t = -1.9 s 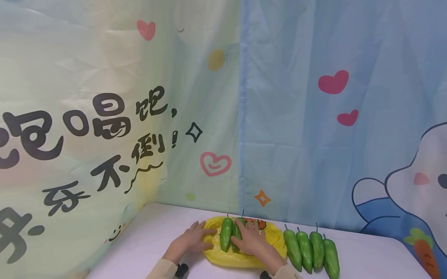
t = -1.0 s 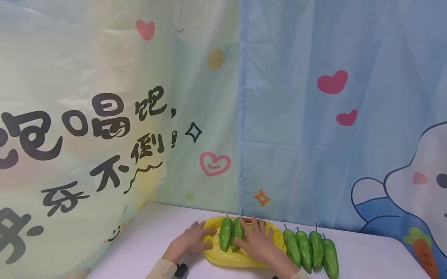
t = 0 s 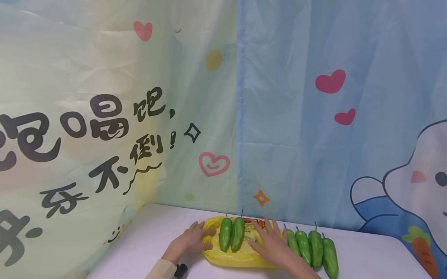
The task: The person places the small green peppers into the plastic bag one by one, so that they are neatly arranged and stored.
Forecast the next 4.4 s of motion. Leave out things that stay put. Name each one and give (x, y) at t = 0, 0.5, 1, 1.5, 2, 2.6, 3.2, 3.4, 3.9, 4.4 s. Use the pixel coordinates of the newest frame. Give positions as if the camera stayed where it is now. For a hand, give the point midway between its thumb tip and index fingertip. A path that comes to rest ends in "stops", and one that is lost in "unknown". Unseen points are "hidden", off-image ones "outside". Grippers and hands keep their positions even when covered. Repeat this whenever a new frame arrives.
right hand: (256, 227) (263, 229) (267, 230) (276, 231) (284, 233) (301, 240) (316, 247) (319, 248) (325, 253) (326, 253)

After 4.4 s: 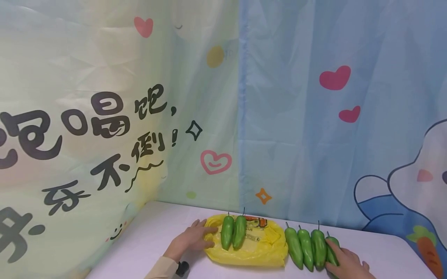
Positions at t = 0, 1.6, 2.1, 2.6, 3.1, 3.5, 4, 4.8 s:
small green pepper: (333, 255) (334, 254) (334, 249) (335, 246) (332, 244) (329, 242) (322, 239) (312, 235)
right hand: (328, 252) (330, 249) (331, 245) (331, 242) (329, 238) (326, 235) (321, 231) (309, 228)

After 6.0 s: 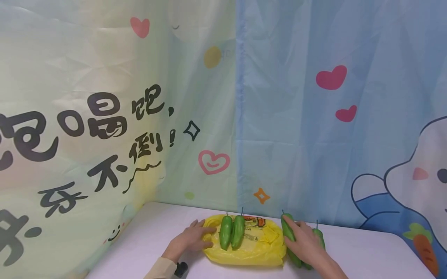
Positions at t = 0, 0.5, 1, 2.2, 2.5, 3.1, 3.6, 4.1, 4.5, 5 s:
small green pepper: (288, 231) (282, 230) (274, 229) (256, 229) (252, 230) (250, 232) stops
right hand: (287, 223) (280, 223) (274, 222) (256, 222) (252, 223) (251, 225) (250, 226) (249, 227) (250, 225) (247, 224)

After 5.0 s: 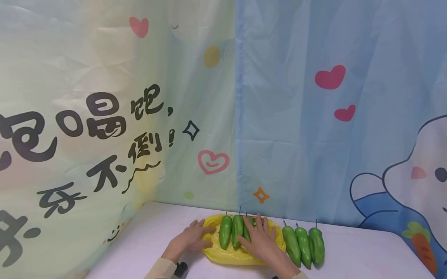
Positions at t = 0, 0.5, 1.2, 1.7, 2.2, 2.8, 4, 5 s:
right hand: (246, 223) (248, 223) (256, 223) (263, 224) (271, 226) (284, 226) (313, 234) (314, 238)

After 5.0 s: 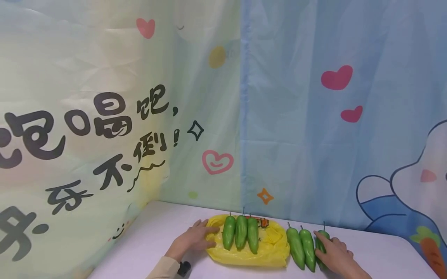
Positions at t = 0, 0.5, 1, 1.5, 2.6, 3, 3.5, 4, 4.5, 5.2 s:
small green pepper: (323, 250) (323, 249) (324, 248) (322, 246) (318, 240) (313, 239) (304, 238) (295, 235) (287, 232) (277, 231)
right hand: (319, 241) (320, 241) (320, 239) (319, 236) (313, 230) (308, 229) (299, 227) (291, 225) (283, 222) (273, 222)

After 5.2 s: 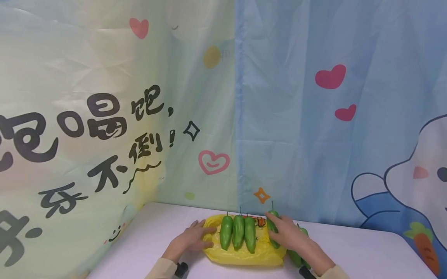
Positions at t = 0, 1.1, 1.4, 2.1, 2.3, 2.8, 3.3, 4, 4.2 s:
small green pepper: (274, 229) (262, 233) stops
right hand: (270, 221) (260, 224) stops

